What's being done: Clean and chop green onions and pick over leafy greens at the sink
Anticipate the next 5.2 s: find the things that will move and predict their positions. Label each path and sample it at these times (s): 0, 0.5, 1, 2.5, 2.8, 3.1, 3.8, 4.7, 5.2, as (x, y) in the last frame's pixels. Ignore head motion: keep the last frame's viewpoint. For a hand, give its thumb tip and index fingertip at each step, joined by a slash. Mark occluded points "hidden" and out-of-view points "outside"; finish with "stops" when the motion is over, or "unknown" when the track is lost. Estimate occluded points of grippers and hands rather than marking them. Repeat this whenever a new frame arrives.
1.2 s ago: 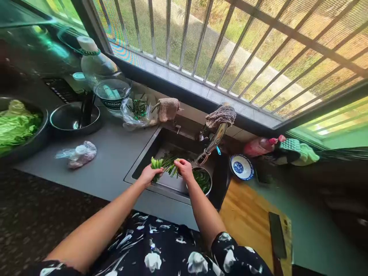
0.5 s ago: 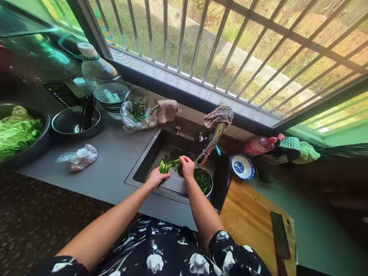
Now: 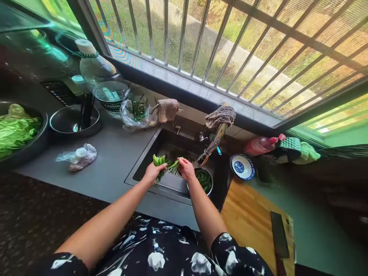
bunch of green vegetable stalks: (162, 165) (167, 166) (167, 169) (166, 167) (164, 167) (165, 168) (166, 167) (161, 171) (152, 170)
left hand: (169, 164)/(165, 163) (172, 169)/(171, 164) (173, 173)/(172, 167) (172, 168)/(170, 165) (171, 170)/(167, 168) (172, 170)/(168, 168) (173, 171)/(170, 168) (167, 171)/(168, 167) (161, 168)/(157, 168)
right hand: (179, 160)/(178, 159) (175, 164)/(173, 163) (175, 166)/(173, 166) (178, 162)/(176, 161) (182, 160)/(181, 160) (183, 161)/(181, 158) (184, 160)/(183, 158) (179, 161)/(181, 160) (135, 118)/(134, 116)

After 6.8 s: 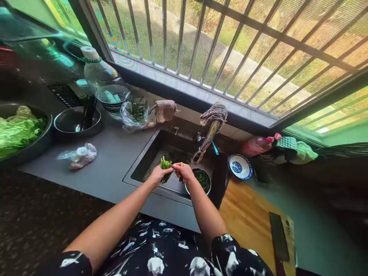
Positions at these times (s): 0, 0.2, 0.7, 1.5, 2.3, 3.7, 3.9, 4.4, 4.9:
bunch of green vegetable stalks: (166, 167) (166, 169) (161, 172) (161, 172) (162, 169) (156, 168) (161, 167) (166, 165) (163, 165)
left hand: (174, 169)/(172, 166) (175, 171)/(172, 168) (169, 172)/(166, 169) (168, 171)/(167, 167) (168, 172)/(167, 167) (163, 167)/(163, 165) (167, 166)/(166, 164) (172, 169)/(170, 165) (168, 169)/(167, 166)
right hand: (173, 166)/(174, 166) (174, 165)/(176, 165) (182, 158)/(182, 161) (182, 154)/(184, 157) (174, 157)/(176, 159) (181, 158)/(182, 160) (177, 161)/(179, 162) (175, 161)/(177, 164) (177, 158)/(178, 161)

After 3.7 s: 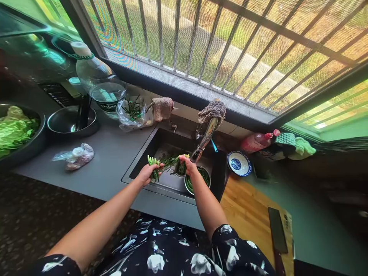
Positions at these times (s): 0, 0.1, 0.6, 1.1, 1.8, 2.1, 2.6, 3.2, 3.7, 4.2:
bunch of green vegetable stalks: (155, 167) (160, 166) (165, 164) (162, 164) (164, 168) (163, 168) (162, 167) (162, 168) (160, 167) (123, 109)
left hand: (162, 166)/(161, 163) (166, 165)/(165, 163) (171, 168)/(169, 163) (167, 168)/(166, 165) (170, 172)/(169, 169) (171, 172)/(168, 169) (169, 167)/(169, 164) (170, 172)/(168, 167) (169, 173)/(165, 170) (134, 109)/(129, 110)
right hand: (180, 157)/(181, 159) (176, 159)/(178, 160) (174, 160)/(177, 162) (176, 157)/(178, 159) (176, 154)/(180, 157) (177, 154)/(180, 156) (174, 162)/(174, 162) (170, 166)/(172, 166) (173, 160)/(175, 161) (181, 165)/(182, 169)

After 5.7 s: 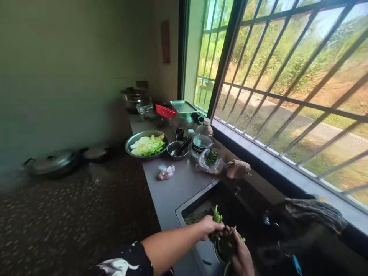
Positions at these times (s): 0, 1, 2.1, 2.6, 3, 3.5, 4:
bunch of green vegetable stalks: (217, 222) (225, 230) (224, 234) (221, 234) (217, 230) stops
left hand: (228, 230)/(224, 228) (233, 243)/(230, 236) (229, 245)/(230, 239) (229, 244)/(226, 236) (224, 237)/(223, 232) (220, 230)/(222, 227) (222, 238)/(222, 232)
right hand: (234, 233)/(231, 230) (235, 236)/(235, 237) stops

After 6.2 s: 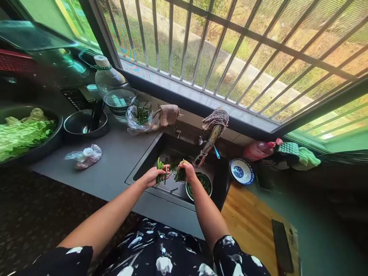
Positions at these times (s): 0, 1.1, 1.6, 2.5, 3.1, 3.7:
bunch of green vegetable stalks: (161, 171) (160, 173) (172, 174) (169, 172) (175, 174) (177, 176)
left hand: (168, 173)/(170, 166) (169, 174)/(169, 170) (173, 178)/(174, 165) (171, 174)/(172, 169) (174, 175)/(174, 172) (171, 180)/(175, 174)

